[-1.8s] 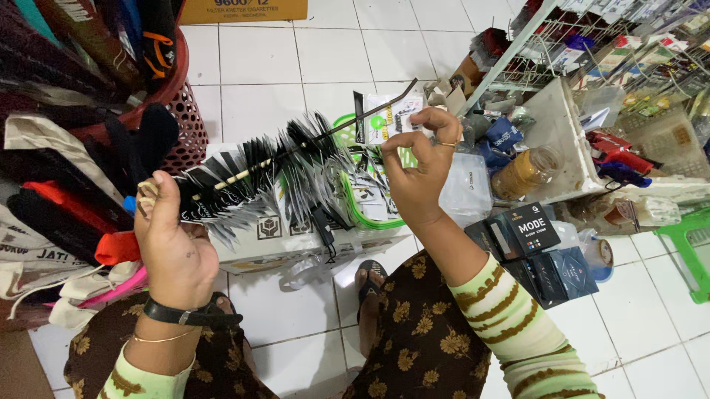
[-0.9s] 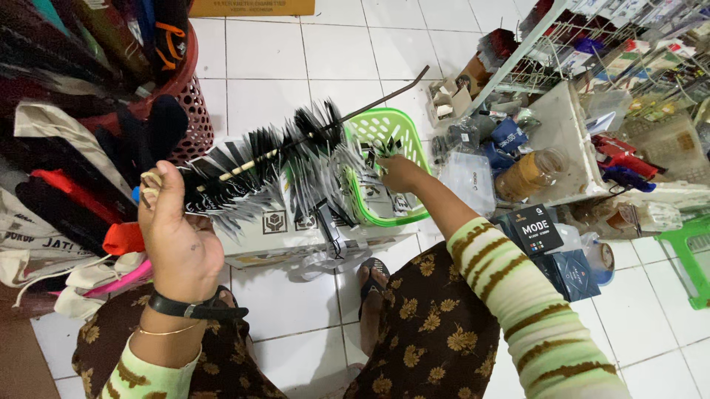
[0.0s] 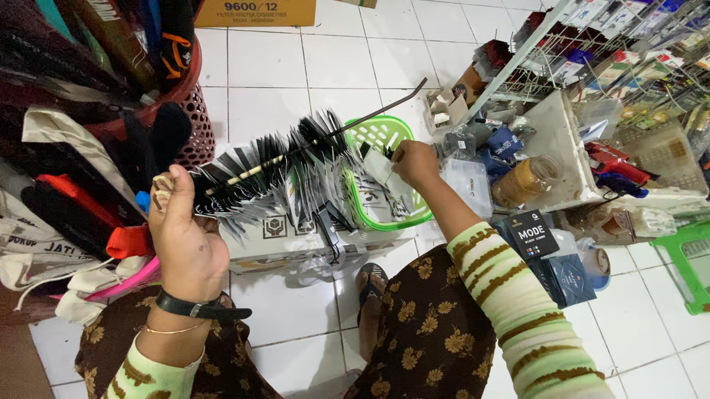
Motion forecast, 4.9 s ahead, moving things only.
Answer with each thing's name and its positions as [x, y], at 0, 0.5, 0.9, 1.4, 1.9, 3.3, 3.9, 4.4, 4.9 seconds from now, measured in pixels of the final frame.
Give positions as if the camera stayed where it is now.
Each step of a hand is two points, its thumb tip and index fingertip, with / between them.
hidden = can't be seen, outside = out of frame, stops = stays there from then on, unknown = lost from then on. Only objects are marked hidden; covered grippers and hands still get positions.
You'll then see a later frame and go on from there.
metal display rod loaded with packets: [280, 161] [281, 159] [290, 160] [297, 164] [301, 167] [290, 162] stops
small clear hook packet with black header: [378, 165] [396, 155] [429, 122] [433, 122] [430, 120] hidden hidden hidden hidden
small clear hook packet with black header: hidden hidden hidden hidden hidden hidden hidden [387, 151] [402, 130]
left hand: [172, 171]/[177, 184] [166, 174]/[172, 186] [182, 168]/[182, 192] [195, 169]/[192, 194] [199, 171]/[195, 197] [179, 170]/[184, 182] [172, 170]/[179, 183] stops
right hand: [396, 169]/[395, 160] [401, 149]/[405, 134] [445, 117]/[447, 112] [451, 118]/[456, 115] [447, 120]/[452, 118] [385, 135]/[375, 130] [366, 201]/[368, 181] [388, 162]/[386, 149] [402, 129]/[426, 113]

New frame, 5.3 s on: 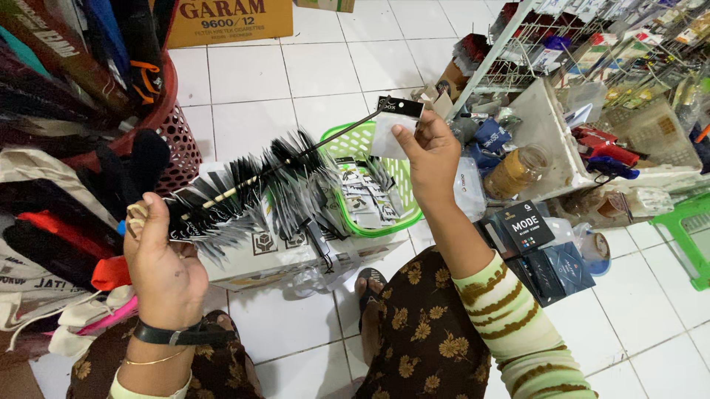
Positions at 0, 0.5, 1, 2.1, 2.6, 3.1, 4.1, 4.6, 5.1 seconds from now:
left hand: [153, 196]/[154, 218] [157, 199]/[156, 227] [159, 199]/[156, 228] [138, 203]/[147, 214] [135, 212]/[141, 219] [120, 204]/[139, 204] [141, 206]/[152, 209] [149, 203]/[151, 213] [150, 203]/[154, 211]
right hand: [395, 127]/[406, 112] [403, 126]/[411, 113] [400, 130]/[408, 115] [350, 171]/[348, 161] [349, 202]/[353, 187] [348, 211]/[355, 192] [400, 118]/[394, 116] [414, 121]/[405, 127] [411, 127]/[404, 128]

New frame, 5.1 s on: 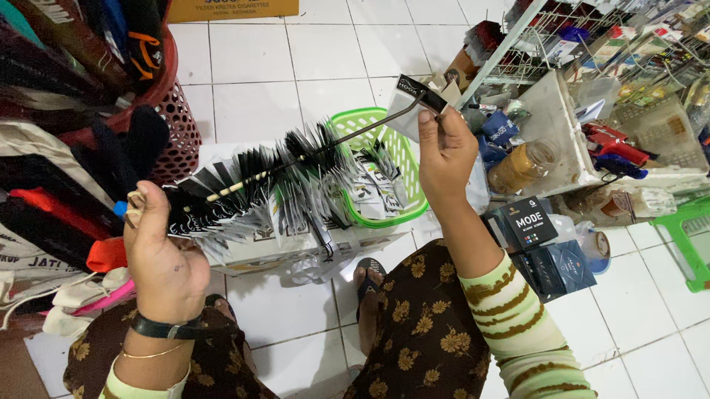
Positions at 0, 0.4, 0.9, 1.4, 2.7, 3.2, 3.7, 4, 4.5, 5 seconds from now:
small clear hook packet with black header: [414, 107] [397, 113] [330, 143] hidden hidden hidden hidden hidden hidden hidden
small clear hook packet with black header: hidden hidden hidden hidden [372, 141] [403, 99] [408, 98] [409, 99] [409, 97] [373, 119]
left hand: [148, 184]/[152, 192] [143, 186]/[146, 197] [136, 193]/[146, 193] [124, 194]/[136, 195] [128, 193]/[140, 196] [136, 191]/[147, 191] [147, 185]/[151, 201] [144, 187]/[149, 202] [143, 187]/[147, 199] [140, 187]/[142, 213]
right hand: [426, 115]/[419, 115] [408, 122]/[406, 108] [344, 168]/[328, 138] [362, 188]/[366, 177] [387, 144]/[384, 132] [411, 114]/[412, 106] [421, 118]/[428, 102] [425, 119]/[431, 105] [427, 117]/[432, 104] [396, 131]/[394, 120]

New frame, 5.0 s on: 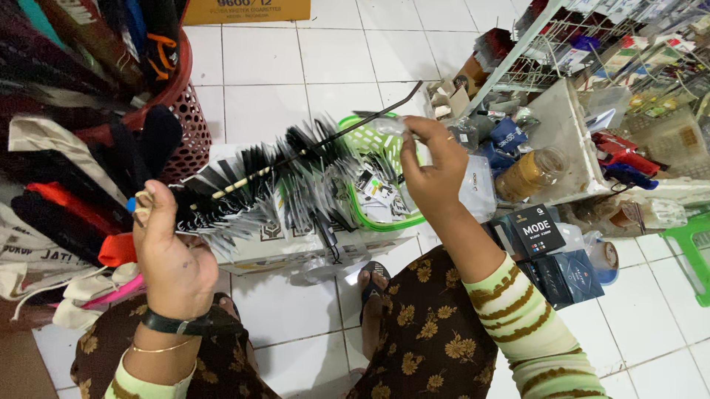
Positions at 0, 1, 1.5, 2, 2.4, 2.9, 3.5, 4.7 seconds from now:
small clear hook packet with black header: hidden hidden hidden [389, 153] [417, 119] [428, 111] [423, 111] hidden
left hand: [154, 184]/[156, 209] [143, 192]/[153, 195] [145, 193]/[155, 194] [145, 192]/[157, 194] [157, 181]/[161, 196] [163, 183]/[166, 197] [167, 184]/[167, 199] [150, 184]/[151, 202]
right hand: [407, 135]/[405, 124] [368, 185]/[382, 177] [368, 201]/[374, 188] [394, 153]/[397, 145] [426, 121]/[421, 120] [439, 118]/[431, 109] [435, 123]/[436, 121] [392, 137]/[368, 116]

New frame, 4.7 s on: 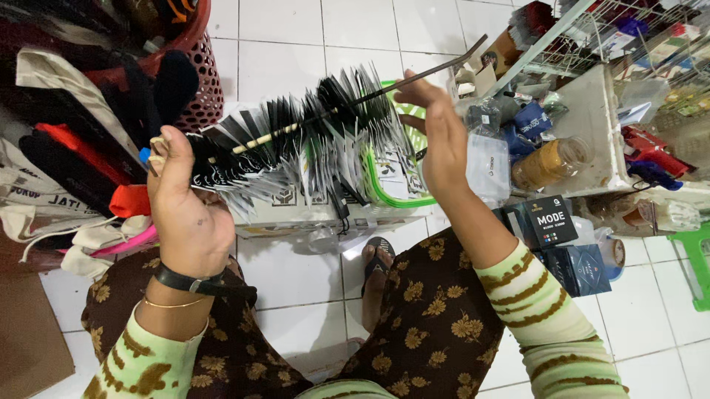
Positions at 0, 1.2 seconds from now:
right hand: [435, 104]/[408, 79] [384, 175]/[390, 170]

